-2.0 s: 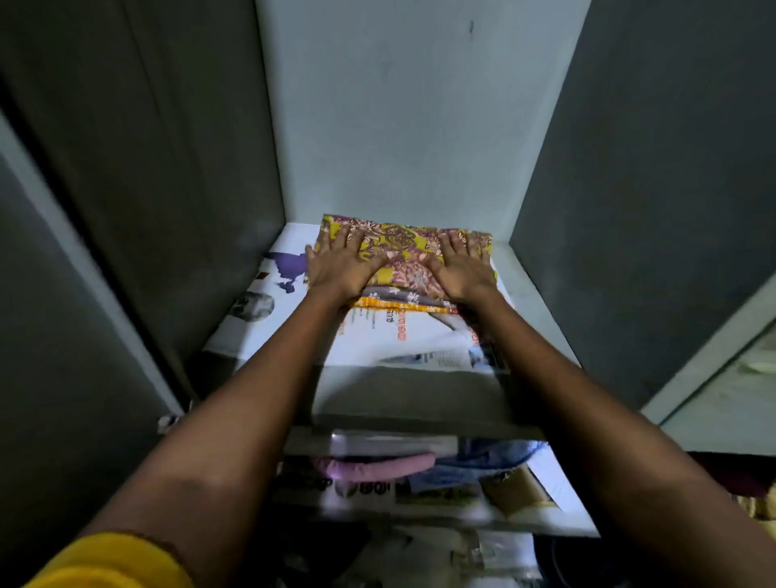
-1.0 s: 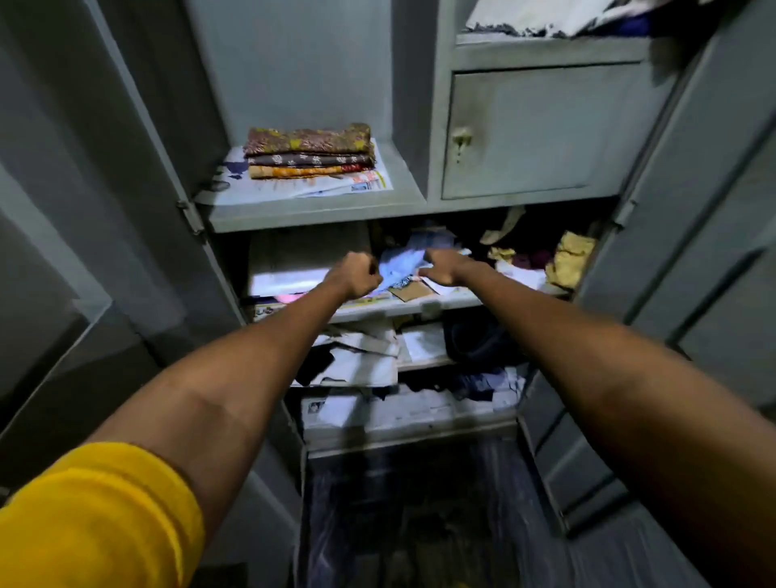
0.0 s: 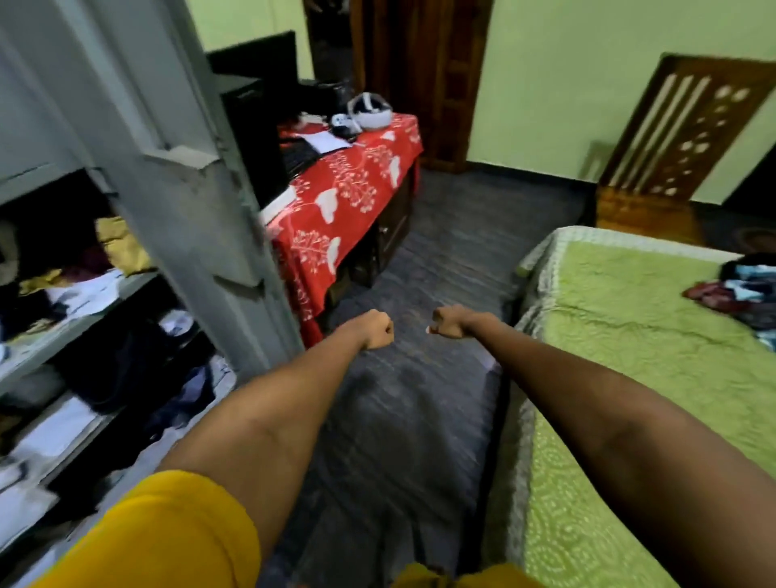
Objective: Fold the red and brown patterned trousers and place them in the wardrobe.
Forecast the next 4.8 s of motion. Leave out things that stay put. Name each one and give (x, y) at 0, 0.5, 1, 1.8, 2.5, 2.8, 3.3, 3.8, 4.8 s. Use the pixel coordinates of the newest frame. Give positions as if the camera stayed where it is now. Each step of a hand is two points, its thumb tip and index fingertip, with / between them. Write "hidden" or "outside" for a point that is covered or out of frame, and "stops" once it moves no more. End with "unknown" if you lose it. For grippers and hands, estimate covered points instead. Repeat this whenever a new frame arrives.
red floral patterned garment: (711, 295) (711, 295) (711, 295) (711, 295) (711, 295) (726, 282) (717, 245) (712, 203) (736, 181)
left hand: (386, 338)/(382, 347) (494, 264)/(486, 268) (561, 201)/(552, 204) (675, 189)/(669, 186) (685, 256)/(684, 261) (709, 260)/(704, 263) (737, 231)/(734, 237) (720, 178)/(713, 184) outside
right hand: (425, 328)/(440, 326) (533, 273)/(543, 281) (590, 226)/(602, 228) (683, 222)/(696, 233) (708, 273)/(704, 282) (720, 267)/(725, 262) (724, 223)/(710, 224) (727, 177)/(726, 178) (762, 159)/(765, 165)

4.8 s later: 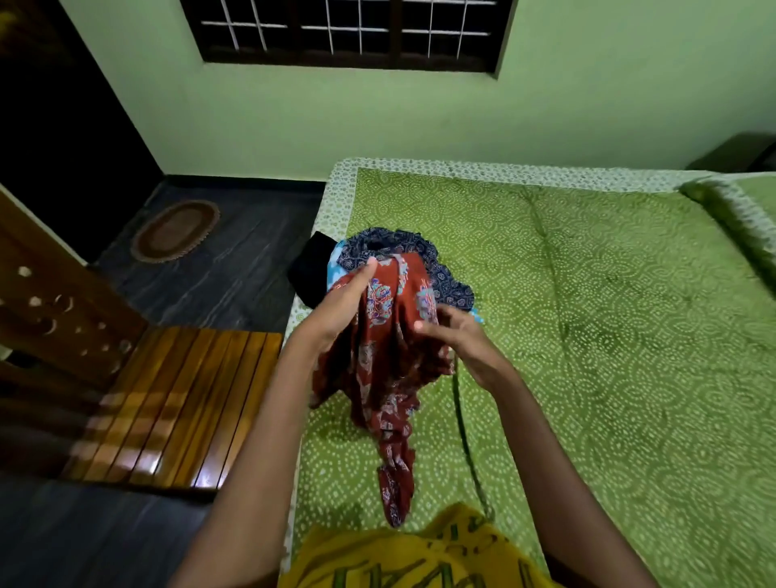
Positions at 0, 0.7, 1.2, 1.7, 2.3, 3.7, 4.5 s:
red floral patterned garment: (383, 352) (385, 340) (403, 377) (370, 367) (369, 370) (394, 349) (416, 358)
left hand: (380, 251)/(392, 265) (272, 207)/(312, 222) (428, 314)/(376, 288) (344, 256)/(371, 271) (331, 313)/(306, 325) (356, 272)/(372, 285) (328, 325)/(339, 338)
right hand: (409, 328)/(410, 324) (483, 282)/(467, 283) (401, 223)/(395, 224) (367, 393)/(387, 349) (392, 292)/(380, 288) (479, 321)/(469, 320) (553, 292)/(549, 299)

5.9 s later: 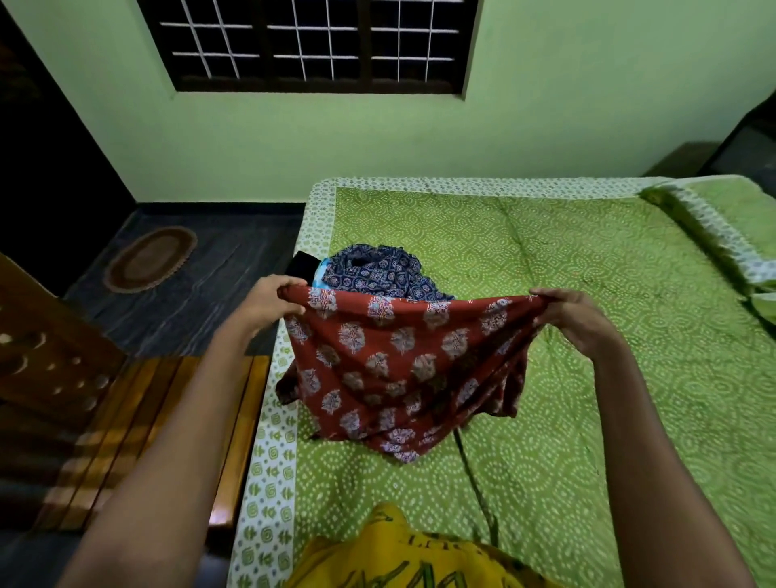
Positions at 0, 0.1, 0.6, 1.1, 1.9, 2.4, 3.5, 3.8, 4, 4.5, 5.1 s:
red floral patterned garment: (404, 361) (401, 361) (370, 338) (396, 333) (417, 314) (474, 304) (507, 296) (516, 315) (538, 326) (613, 340) (702, 248)
left hand: (301, 311)/(305, 287) (289, 306)/(295, 281) (280, 240)/(292, 229) (386, 244)/(401, 243) (374, 223)/(377, 212) (440, 209)/(436, 198) (480, 180)/(487, 166) (521, 187)/(534, 184) (561, 200)/(580, 185) (643, 229)/(655, 232) (742, 157)/(758, 159)
right hand: (542, 329)/(527, 300) (542, 329)/(526, 297) (454, 326)/(443, 324) (407, 241)/(397, 243) (492, 263)/(500, 257) (608, 180)/(602, 196) (677, 184)/(661, 190) (647, 262)/(671, 262) (681, 296)/(691, 277) (755, 268)/(738, 260) outside

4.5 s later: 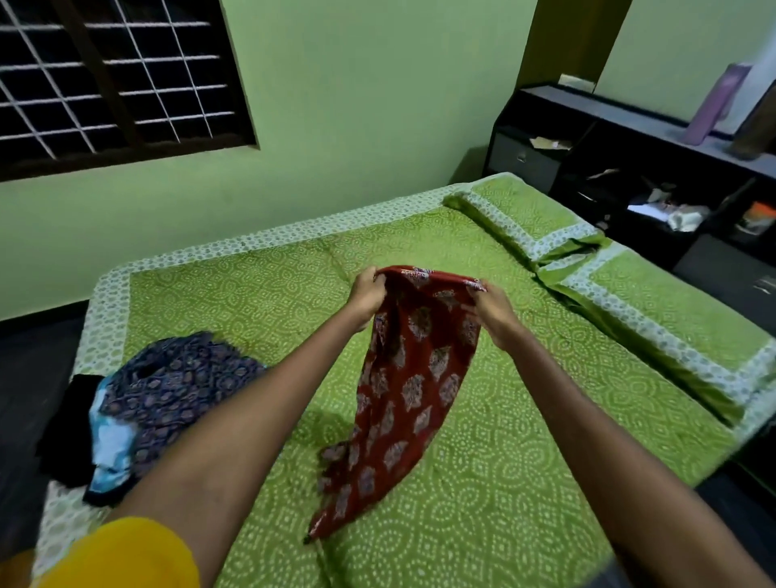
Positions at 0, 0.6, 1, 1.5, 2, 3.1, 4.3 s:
red floral patterned garment: (406, 382) (456, 265) (442, 368) (403, 501) (408, 492) (398, 516) (409, 512)
left hand: (379, 278)/(390, 278) (438, 190)/(448, 190) (382, 399)/(394, 390) outside (383, 586)/(384, 546) (333, 533)/(338, 539) (369, 468)/(377, 470)
right hand: (471, 292)/(456, 289) (505, 227)/(497, 214) (477, 429)/(471, 416) outside (387, 587)/(399, 557) (373, 536)/(364, 545) (383, 546)/(374, 544)

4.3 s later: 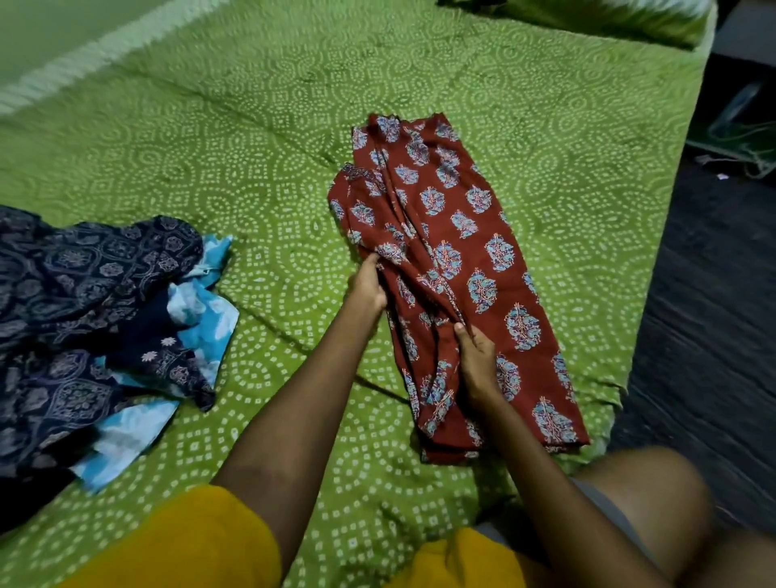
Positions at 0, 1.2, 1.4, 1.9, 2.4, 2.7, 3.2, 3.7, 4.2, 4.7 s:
red floral patterned garment: (455, 285) (455, 284) (455, 285) (449, 288) (451, 284) (451, 284) (442, 292) (433, 286) (449, 287) (446, 288)
left hand: (384, 256)/(394, 256) (308, 241)/(278, 224) (230, 249)/(222, 248) (191, 297)/(168, 286) (357, 252)/(333, 247) (333, 224)/(316, 216) (291, 297)/(270, 259) (280, 270)/(290, 266) (218, 292)/(207, 278) (247, 300)/(223, 281)
right hand: (455, 326)/(444, 329) (393, 332)/(404, 318) (395, 334)/(406, 316) (378, 329)/(386, 332) (419, 330)/(434, 307) (403, 314)/(440, 271) (296, 253)/(287, 258) (304, 222)/(296, 238) (361, 323)/(364, 318) (420, 342)/(430, 328)

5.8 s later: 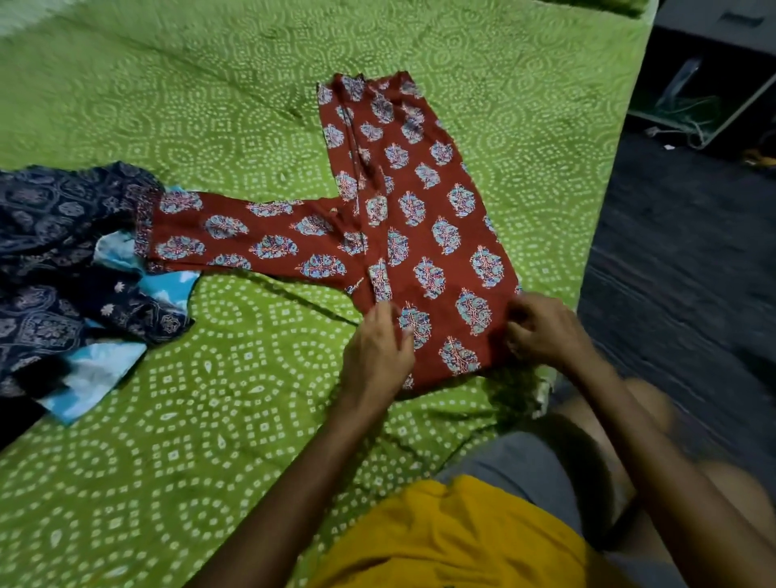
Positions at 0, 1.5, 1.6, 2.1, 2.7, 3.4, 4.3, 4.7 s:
red floral patterned garment: (406, 236) (394, 206) (392, 204) (390, 197) (399, 209) (394, 197) (402, 199) (401, 195)
left hand: (406, 322)/(396, 315) (339, 118)/(344, 114) (340, 110)/(348, 107) (339, 111)/(346, 100) (359, 115)/(363, 107) (344, 76)/(331, 98) (360, 120)/(337, 104) (344, 103)/(344, 120)
right hand: (508, 318)/(510, 314) (380, 122)/(377, 126) (407, 119)/(403, 118) (378, 91)/(384, 104) (402, 108)/(410, 106) (365, 86)/(357, 81) (357, 67)/(356, 68) (350, 56)/(343, 58)

